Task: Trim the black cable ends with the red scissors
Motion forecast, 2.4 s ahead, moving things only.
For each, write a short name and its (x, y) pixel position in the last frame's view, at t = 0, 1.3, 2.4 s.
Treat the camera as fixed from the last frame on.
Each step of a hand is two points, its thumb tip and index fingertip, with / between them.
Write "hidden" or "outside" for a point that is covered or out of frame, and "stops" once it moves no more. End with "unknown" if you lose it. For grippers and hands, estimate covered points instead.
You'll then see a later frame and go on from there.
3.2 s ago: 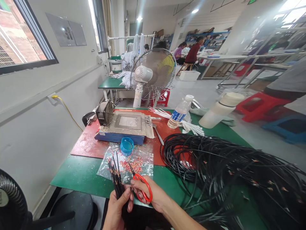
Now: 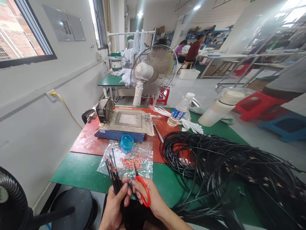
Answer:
red-handled scissors: (141, 184) (141, 179) (132, 199)
left hand: (128, 183)/(130, 181) (127, 182)/(129, 180) (127, 181)/(125, 176)
right hand: (132, 179)/(134, 193) (132, 174)/(130, 184) (131, 200)/(125, 195)

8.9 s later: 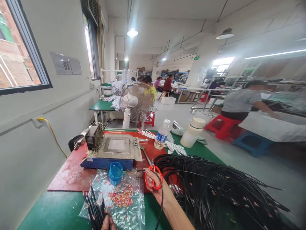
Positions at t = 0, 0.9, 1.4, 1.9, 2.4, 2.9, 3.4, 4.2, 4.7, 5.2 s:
red-handled scissors: (152, 174) (143, 217) outside outside (136, 224) (125, 216) (125, 217) (124, 225) (125, 223) (123, 222)
bundle of black cables: hidden (96, 221) (98, 221) (105, 222) (104, 220) (101, 222) stops
right hand: (146, 170)/(147, 174) (135, 217)/(137, 220) outside outside (127, 226)/outside (116, 212)/outside (117, 209)/outside (116, 214)/outside stops

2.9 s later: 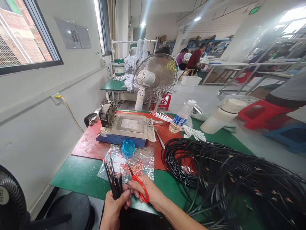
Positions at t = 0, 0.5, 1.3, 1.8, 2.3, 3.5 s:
red-handled scissors: (137, 183) (137, 184) (136, 189) (136, 188) stops
left hand: (130, 189)/(130, 189) (128, 187)/(130, 193) (127, 189)/(129, 202) (126, 187)/(129, 198) (126, 187)/(126, 202) (127, 189)/(129, 193)

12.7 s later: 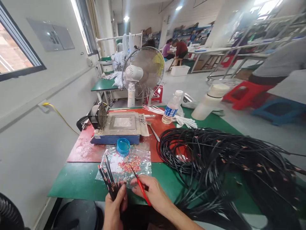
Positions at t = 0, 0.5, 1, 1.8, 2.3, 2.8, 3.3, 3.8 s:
red-handled scissors: (141, 186) (140, 197) (140, 196) (142, 181) (134, 184) stops
left hand: (125, 184)/(126, 190) (124, 183)/(125, 183) (125, 184)/(126, 189) (126, 184)/(128, 183) (126, 185)/(128, 191) stops
right hand: (131, 189)/(132, 188) (134, 201)/(139, 203) (134, 197)/(145, 202) (132, 180)/(138, 192) (126, 181)/(130, 191) (127, 177)/(129, 193) (126, 177)/(128, 190) (125, 180)/(129, 191)

